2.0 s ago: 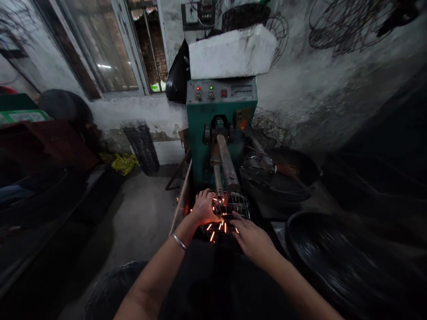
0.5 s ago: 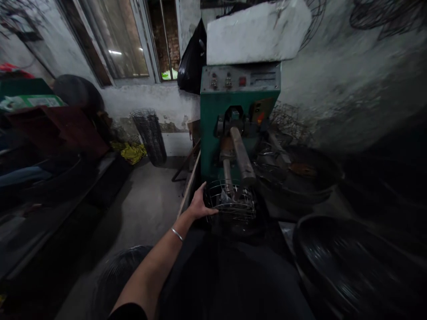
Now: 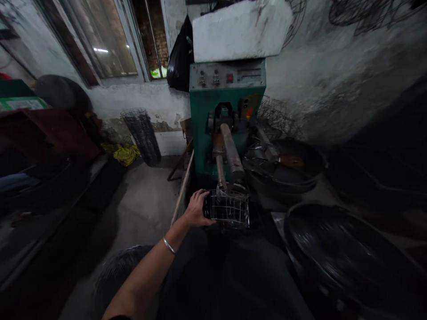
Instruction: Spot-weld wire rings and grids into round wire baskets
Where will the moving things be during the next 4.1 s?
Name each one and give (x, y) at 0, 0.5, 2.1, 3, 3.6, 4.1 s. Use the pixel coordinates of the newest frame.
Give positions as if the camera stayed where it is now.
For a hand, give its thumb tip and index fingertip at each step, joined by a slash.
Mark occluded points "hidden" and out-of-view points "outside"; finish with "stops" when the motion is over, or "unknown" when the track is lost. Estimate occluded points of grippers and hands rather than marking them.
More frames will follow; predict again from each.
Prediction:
round wire basket: (227, 208) (233, 213) (233, 202) (229, 195) stops
left hand: (214, 222)/(209, 192) (221, 229)/(218, 199) (226, 220)/(218, 193) (222, 200)/(215, 178) stops

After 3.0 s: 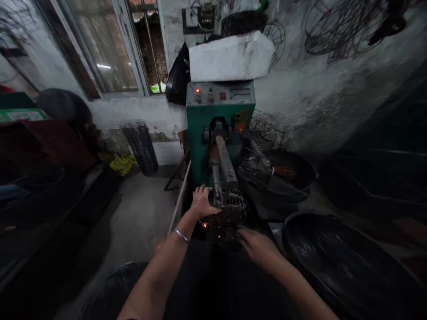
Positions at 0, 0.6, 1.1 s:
right hand: (244, 240)/(235, 235) (246, 245)/(236, 238) (248, 249)/(239, 243)

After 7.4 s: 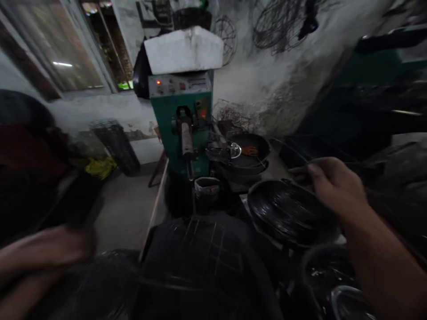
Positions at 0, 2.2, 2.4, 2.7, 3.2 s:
round wire grid basket: (204, 252) (201, 272) (199, 271) stops
right hand: (304, 169)/(301, 169) (227, 241)/(223, 230) (228, 243)/(224, 231) (238, 288)/(234, 254) outside/(243, 263)

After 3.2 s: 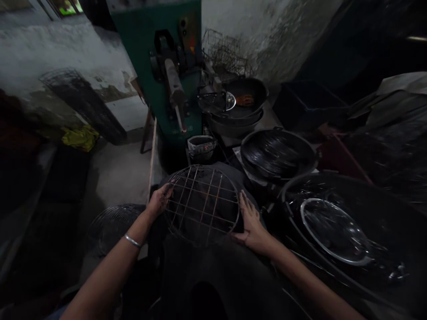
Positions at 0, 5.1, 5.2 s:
left hand: (175, 189)/(176, 183) (155, 186)/(164, 174) (160, 187)/(168, 177)

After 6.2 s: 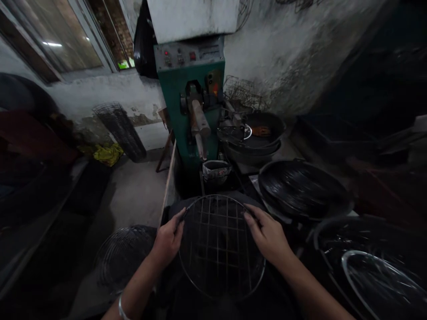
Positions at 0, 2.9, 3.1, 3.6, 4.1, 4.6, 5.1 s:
round wire grid basket: (220, 244) (215, 176) (213, 173) (215, 171) (214, 169) (212, 168) (213, 166)
left hand: (182, 220)/(186, 208) (202, 193)/(199, 167) (202, 191)/(200, 166) (202, 187)/(203, 164) (200, 186)/(202, 164) (205, 184)/(202, 165) (207, 182)/(202, 163)
right hand: (247, 214)/(242, 205) (248, 183)/(233, 189) (215, 185)/(213, 182) (216, 185)/(210, 181) (215, 184)/(207, 180) (214, 179)/(207, 175) (214, 177)/(207, 174)

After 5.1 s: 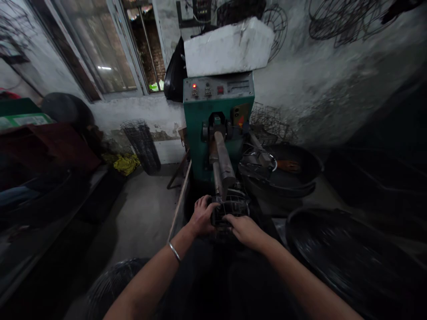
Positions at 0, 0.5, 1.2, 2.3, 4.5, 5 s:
round wire grid basket: (231, 211) (230, 207) (229, 208) (228, 205) hidden (216, 214)
left hand: (222, 230)/(218, 204) (222, 226)/(218, 201) (217, 224)/(213, 199) (219, 219)/(215, 194) unknown
right hand: (232, 228)/(224, 220) (230, 222)/(225, 215) (240, 217)/(237, 217) (240, 212)/(235, 210) (239, 227)/(238, 224) (233, 244)/(234, 240)

